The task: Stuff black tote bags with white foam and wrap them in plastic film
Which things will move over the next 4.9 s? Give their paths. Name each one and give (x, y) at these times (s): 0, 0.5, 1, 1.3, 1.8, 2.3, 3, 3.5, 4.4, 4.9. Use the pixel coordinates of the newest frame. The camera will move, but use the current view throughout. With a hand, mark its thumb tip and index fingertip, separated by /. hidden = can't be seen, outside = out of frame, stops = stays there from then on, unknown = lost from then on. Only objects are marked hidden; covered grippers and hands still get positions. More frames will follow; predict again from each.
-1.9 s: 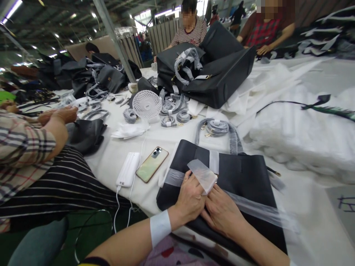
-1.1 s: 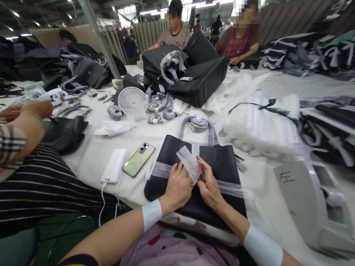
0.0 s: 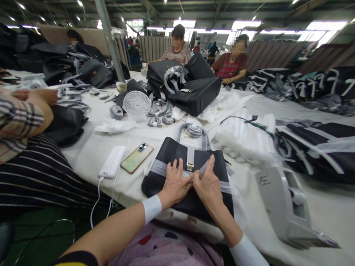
translucent wrapping strip: (191, 177) (195, 178) (196, 179) (197, 179) (189, 177) (187, 176) (184, 178) stops
piece of clear tape: hidden hidden hidden hidden hidden hidden hidden (343, 233) outside (233, 202)
left hand: (192, 182)/(195, 170) (193, 184)/(199, 170) (197, 188)/(196, 169) (197, 190)/(199, 172) (220, 209)/(219, 185) (223, 212)/(220, 186) (220, 213)/(224, 194) (219, 212)/(223, 194) (219, 212)/(226, 196) (220, 212)/(226, 194)
right hand: (198, 170)/(212, 155) (210, 175)/(210, 167) (216, 180)/(213, 172) (217, 181)/(215, 170) (221, 183)/(218, 171) (230, 200)/(221, 188) (336, 227)/(317, 230) (353, 240)/(346, 243) outside (238, 201)/(237, 210)

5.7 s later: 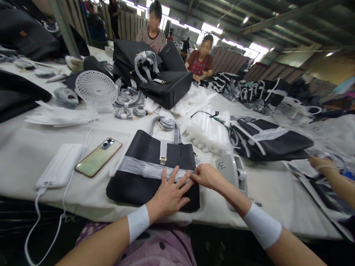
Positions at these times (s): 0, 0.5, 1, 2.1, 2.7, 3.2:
black tote bag: (155, 170) (155, 170) (155, 170) (155, 170) (165, 178) (163, 175)
translucent wrapping strip: (155, 170) (155, 170) (155, 170) (155, 170) (165, 168) (163, 167)
right hand: (191, 174)/(196, 180) (195, 175)/(199, 170) (198, 173)/(200, 177) unknown

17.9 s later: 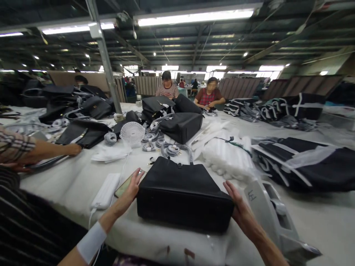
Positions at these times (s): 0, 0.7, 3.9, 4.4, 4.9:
black tote bag: (182, 192) (178, 194) (190, 193) stops
left hand: (139, 183)/(141, 169) (152, 183)/(148, 185) unknown
right hand: (235, 192)/(225, 181) (205, 189)/(209, 197) (184, 194)/(185, 184) stops

